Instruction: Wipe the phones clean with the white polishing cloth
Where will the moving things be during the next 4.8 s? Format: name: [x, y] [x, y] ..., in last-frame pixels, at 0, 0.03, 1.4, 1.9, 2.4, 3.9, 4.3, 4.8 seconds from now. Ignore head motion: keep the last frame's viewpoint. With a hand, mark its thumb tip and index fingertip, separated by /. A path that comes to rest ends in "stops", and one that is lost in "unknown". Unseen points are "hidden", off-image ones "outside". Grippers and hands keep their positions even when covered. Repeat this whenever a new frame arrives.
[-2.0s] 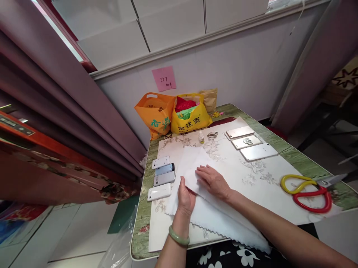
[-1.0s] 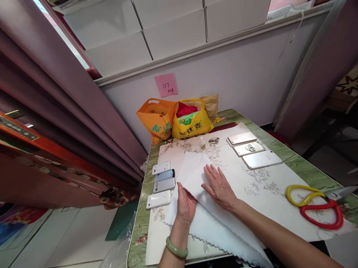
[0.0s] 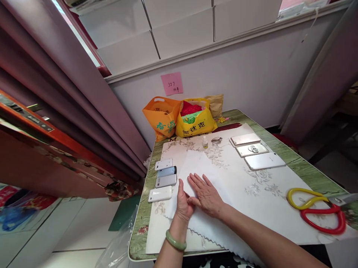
white polishing cloth: hidden hidden [209, 211] [204, 207] [207, 201] [213, 216] [213, 216] [212, 210]
left hand: [182, 179]/[191, 176] [183, 179]/[191, 176] [189, 180]/[193, 176] [190, 180]/[191, 175] [186, 180]/[189, 178] [182, 179]/[193, 177] stops

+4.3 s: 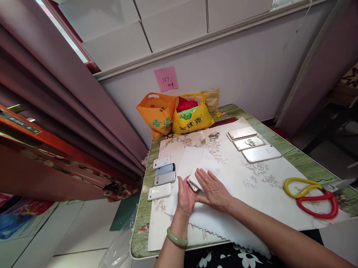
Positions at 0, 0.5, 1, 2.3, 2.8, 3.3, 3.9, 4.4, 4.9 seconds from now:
white polishing cloth: [213, 210] [212, 204] [214, 204] [211, 204] [211, 204] [214, 205] [226, 203] [217, 208] [216, 204]
gold keypad phone: [194, 184] [197, 181] [200, 178] [199, 178] [198, 179] [203, 174] [212, 178] [202, 182] [203, 178]
left hand: [181, 175]/[192, 173] [180, 177]/[190, 173] [185, 175]/[194, 173] [202, 184]/[198, 174] [201, 184]/[200, 177] [203, 185]/[200, 174] [221, 199]/[203, 171] [204, 190]/[192, 171] [205, 189]/[188, 173]
right hand: [196, 200]/[196, 174] [188, 210]/[186, 182] [214, 174]/[211, 166] [198, 183]/[197, 163] [198, 192]/[195, 169] [220, 166]/[215, 159] [234, 158]/[229, 160] [206, 184]/[199, 179] [208, 179]/[205, 166]

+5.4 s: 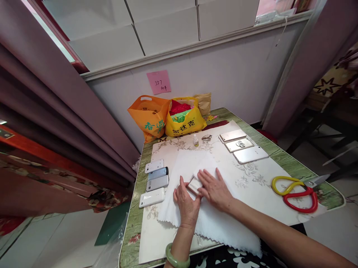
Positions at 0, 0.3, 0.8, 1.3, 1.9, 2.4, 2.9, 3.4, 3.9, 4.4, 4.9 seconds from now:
gold keypad phone: [196, 184] [198, 181] [197, 180] [200, 178] [203, 179] [201, 180] [199, 180] [195, 184] [191, 188] [191, 187] [194, 186]
left hand: [197, 192]/[181, 177] [199, 192]/[182, 177] [198, 192]/[185, 178] [200, 191]/[188, 182] [196, 192]/[192, 185] [196, 193]/[194, 187] [192, 191]/[190, 187] [191, 195]/[187, 189] [193, 193]/[188, 191] stops
right hand: [199, 189]/[196, 174] [201, 182]/[199, 169] [201, 182]/[199, 168] [212, 171]/[210, 161] [221, 166]/[219, 166] [201, 199]/[190, 188] [218, 168]/[215, 164] [193, 194]/[185, 187] [198, 185]/[193, 176] [198, 186]/[193, 173] [200, 183]/[195, 171]

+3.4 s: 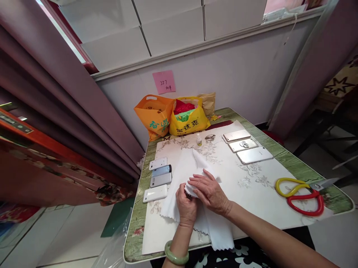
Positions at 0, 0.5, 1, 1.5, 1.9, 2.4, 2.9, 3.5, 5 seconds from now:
gold keypad phone: [197, 182] [193, 185] [193, 185] [196, 183] [190, 187] [190, 188] [196, 181] [198, 179] hidden
right hand: [195, 191]/[187, 184] [200, 183]/[195, 174] [200, 184]/[195, 171] [202, 181]/[197, 169] [195, 191]/[190, 177] [193, 190]/[190, 175] [206, 172]/[202, 160] [210, 177]/[208, 164] [194, 200]/[185, 190]

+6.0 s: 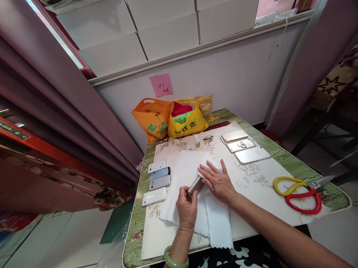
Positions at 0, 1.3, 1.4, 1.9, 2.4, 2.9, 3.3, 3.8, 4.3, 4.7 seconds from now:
white polishing cloth: [205, 204] [205, 200] [205, 200] [205, 200] [205, 200] [205, 200] [205, 200] [207, 201] [209, 198] [212, 191]
gold keypad phone: [195, 185] [199, 180] [198, 180] [198, 181] [197, 180] [200, 176] [192, 169] [195, 172] [196, 171] [199, 170]
left hand: [195, 192]/[191, 191] [196, 191]/[192, 190] [196, 191]/[192, 190] [195, 191]/[191, 190] [197, 191]/[190, 190] [203, 177]/[200, 178] [191, 167]/[191, 165] [195, 171]/[194, 168] [194, 171]/[194, 168] [203, 173]/[202, 174]
right hand: [202, 179]/[197, 169] [210, 173]/[208, 178] [210, 174]/[210, 179] [218, 175]/[211, 175] [206, 171]/[205, 169] [211, 169]/[208, 162] [207, 173]/[209, 167] [207, 171]/[210, 172] [218, 163]/[220, 165] [206, 153]/[204, 155]

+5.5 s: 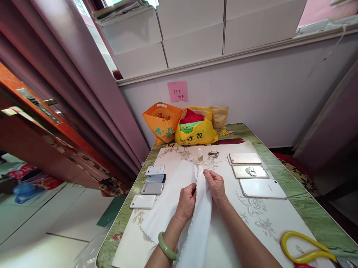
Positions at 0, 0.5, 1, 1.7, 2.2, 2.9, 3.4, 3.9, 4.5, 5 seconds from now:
white polishing cloth: [196, 211] [197, 213] [196, 219] [195, 228] [198, 217] [195, 216] [195, 219] [191, 224] stops
gold keypad phone: [193, 186] [194, 184] [197, 188] [194, 196] [199, 185] [189, 169] [191, 169] [185, 201] [191, 196] [189, 176]
left hand: [202, 190]/[202, 194] [195, 186]/[196, 195] [197, 194]/[194, 202] [196, 194]/[192, 205] [201, 184]/[196, 195] [186, 167]/[189, 175] [192, 170]/[193, 173] [183, 186]/[188, 193] [192, 182]/[195, 188] [184, 171]/[189, 172]
right hand: [205, 172]/[202, 174] [205, 174]/[202, 174] [210, 174]/[205, 172] [202, 181]/[196, 178] [208, 174]/[204, 177] [200, 180]/[197, 184] [204, 176]/[199, 178] [199, 183]/[199, 187] [202, 179]/[199, 183] [197, 183]/[197, 188]

